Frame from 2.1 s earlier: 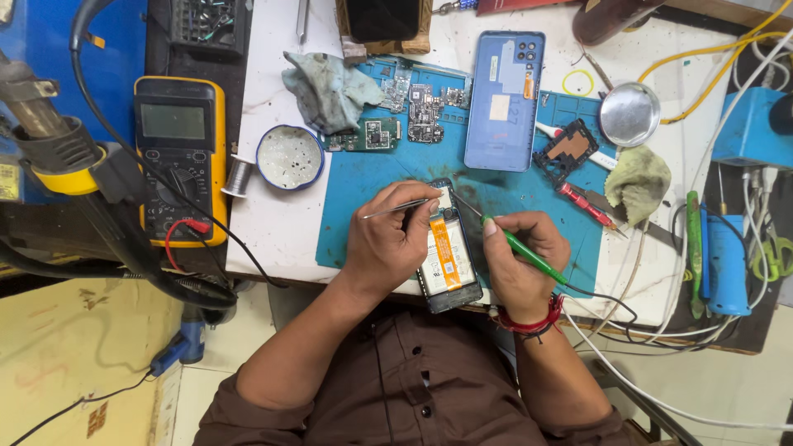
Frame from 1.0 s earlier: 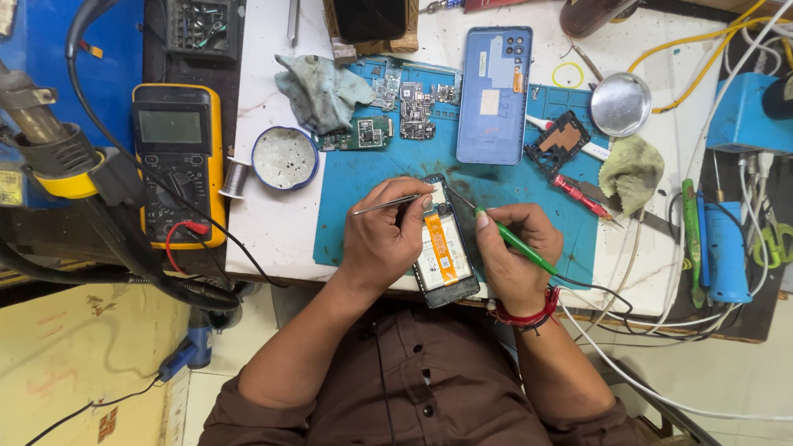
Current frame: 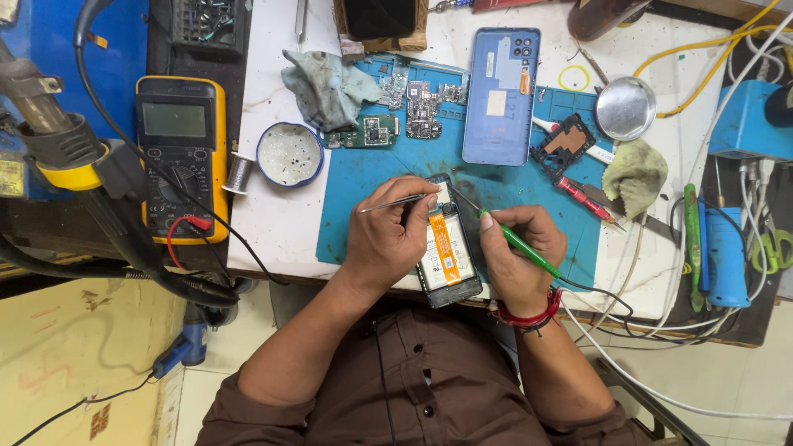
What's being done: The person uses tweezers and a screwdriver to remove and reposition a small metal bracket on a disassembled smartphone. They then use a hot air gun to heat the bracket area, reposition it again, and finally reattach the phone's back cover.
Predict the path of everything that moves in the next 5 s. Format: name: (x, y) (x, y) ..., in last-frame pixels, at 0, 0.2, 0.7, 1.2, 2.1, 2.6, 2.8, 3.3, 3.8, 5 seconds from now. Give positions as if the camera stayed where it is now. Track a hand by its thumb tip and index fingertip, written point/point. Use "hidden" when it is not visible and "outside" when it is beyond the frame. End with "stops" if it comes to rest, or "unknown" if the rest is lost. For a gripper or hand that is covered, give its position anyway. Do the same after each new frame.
disassembled smartphone with orange flex cable: (444, 243) (444, 243) (444, 243) (435, 244) (383, 225) (381, 235) (383, 242) (415, 214) stops
metal tweezers: (398, 202) (398, 202) (398, 203) (359, 198) (219, 248) (226, 241) (230, 242) (258, 243) (410, 241) (418, 249)
green-handled soldering tool: (509, 235) (510, 236) (528, 255) (482, 290) (384, 253) (361, 228) (378, 227) (501, 215) (554, 284) (545, 277)
left hand: (431, 197)/(431, 189) (432, 198)/(431, 189) (431, 198)/(432, 191) (411, 191)/(411, 178) (253, 228)/(251, 213) (261, 223)/(257, 208) (265, 222)/(261, 207) (301, 224)/(294, 207) (452, 243)/(450, 234) (456, 242)/(451, 233)
right hand: (487, 217)/(496, 217) (488, 217)/(497, 217) (507, 235)/(507, 216) (443, 304)/(466, 280) (360, 294)/(362, 248) (370, 298)/(341, 224) (363, 283)/(354, 224) (478, 234)/(506, 170) (534, 265)/(540, 260) (528, 259)/(533, 260)

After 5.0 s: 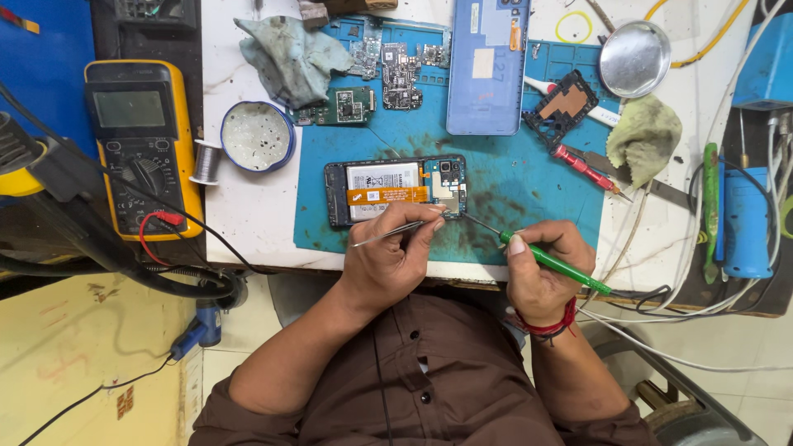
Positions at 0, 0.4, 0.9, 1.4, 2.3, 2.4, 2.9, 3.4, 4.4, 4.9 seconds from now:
metal tweezers: (396, 232) (397, 232) (397, 231) (396, 232) (396, 232) (396, 233) (397, 232) (397, 232) (259, 214) (269, 273)
green-handled soldering tool: (539, 254) (538, 259) (532, 261) (533, 264) (510, 286) (510, 287) (509, 287) (508, 287) (483, 230) (441, 213)
left hand: (438, 222)/(431, 213) (437, 221)/(429, 214) (437, 223)/(430, 215) (436, 223)/(428, 216) (437, 225)/(429, 215) (437, 225)/(430, 216) (438, 224)/(430, 217) (437, 224)/(428, 217) (303, 205)/(304, 193) (300, 268)/(306, 256)
right hand: (520, 235)/(526, 235) (518, 240)/(525, 240) (510, 242)/(519, 244) (513, 244)/(521, 243) (489, 258)/(500, 262) (489, 258)/(500, 262) (489, 258)/(499, 261) (488, 257)/(498, 261) (447, 234)/(470, 196) (409, 224)/(431, 177)

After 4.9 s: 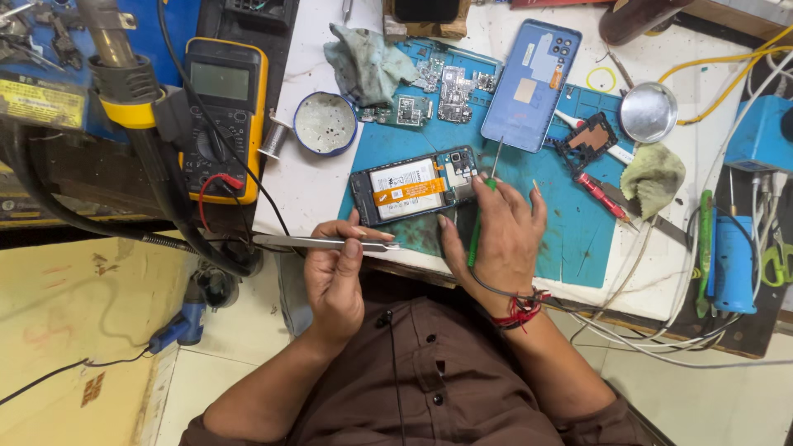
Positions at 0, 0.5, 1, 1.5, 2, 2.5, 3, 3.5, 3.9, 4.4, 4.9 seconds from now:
metal tweezers: (325, 243) (281, 187) (288, 157) (294, 154) (378, 215) (437, 220) stops
green-handled soldering tool: (481, 213) (498, 243) (495, 248) (494, 248) (528, 252) stops
left hand: (354, 242)/(359, 233) (319, 165)/(311, 150) (324, 141)/(319, 132) (324, 140)/(322, 131) (424, 200)/(426, 190) (466, 208)/(469, 196) stops
right hand: (449, 222)/(478, 179) (475, 252)/(496, 205) (475, 253)/(490, 214) (476, 254)/(488, 214) (517, 237)/(521, 221) (516, 242)/(526, 240) (511, 240)/(520, 237) stops

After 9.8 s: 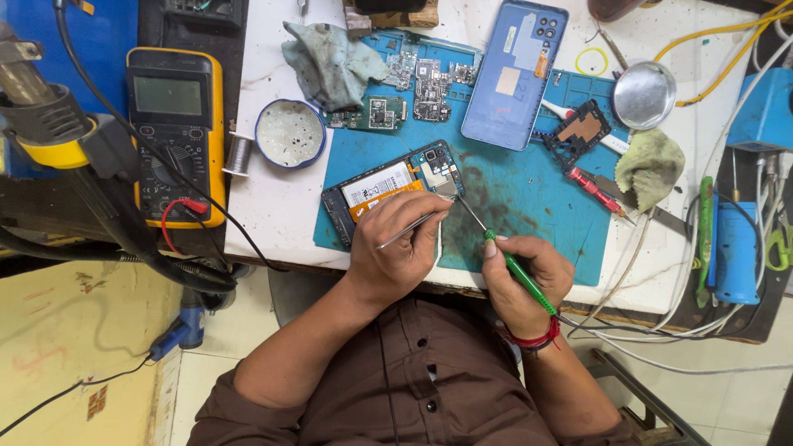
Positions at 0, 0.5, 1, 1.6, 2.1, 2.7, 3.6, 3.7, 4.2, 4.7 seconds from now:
metal tweezers: (411, 225) (412, 224) (401, 230) (410, 237) (405, 239) (410, 241) outside outside (393, 227) (411, 246)
green-handled soldering tool: (509, 259) (509, 259) (540, 276) outside outside outside hidden hidden hidden hidden
dark gray soldering iron: hidden hidden hidden outside outside outside (302, 32) (317, 43) (551, 327) (531, 278)
left hand: (441, 211)/(441, 202) (443, 211)/(442, 201) (439, 215)/(440, 203) (451, 224)/(450, 212) (451, 228)/(449, 215) (451, 229)/(449, 215) outside outside (430, 219)/(428, 204) (440, 228)/(442, 217)
right hand: (492, 244)/(502, 240) (492, 245)/(502, 241) (528, 256)/(534, 251) outside outside outside unknown

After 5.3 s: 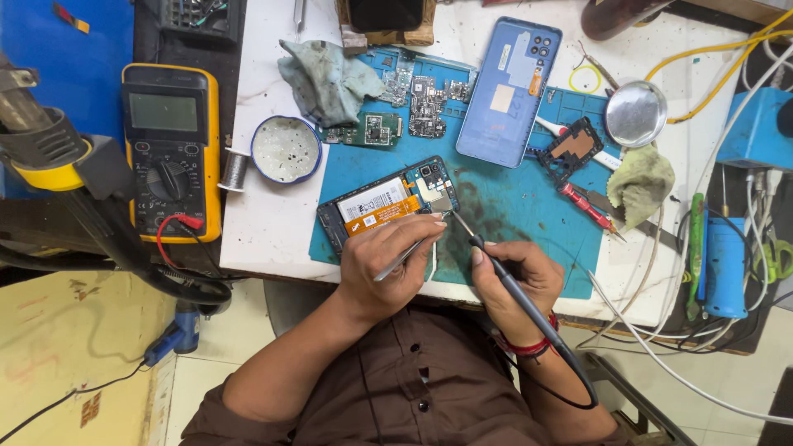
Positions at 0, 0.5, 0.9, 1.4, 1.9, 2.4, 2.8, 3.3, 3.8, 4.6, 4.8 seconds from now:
right hand: (479, 250)/(489, 247) (480, 251)/(489, 246) (480, 251)/(489, 247) (478, 252)/(486, 247) (476, 252)/(483, 245) (483, 245)/(496, 233) (472, 250)/(483, 248) stops

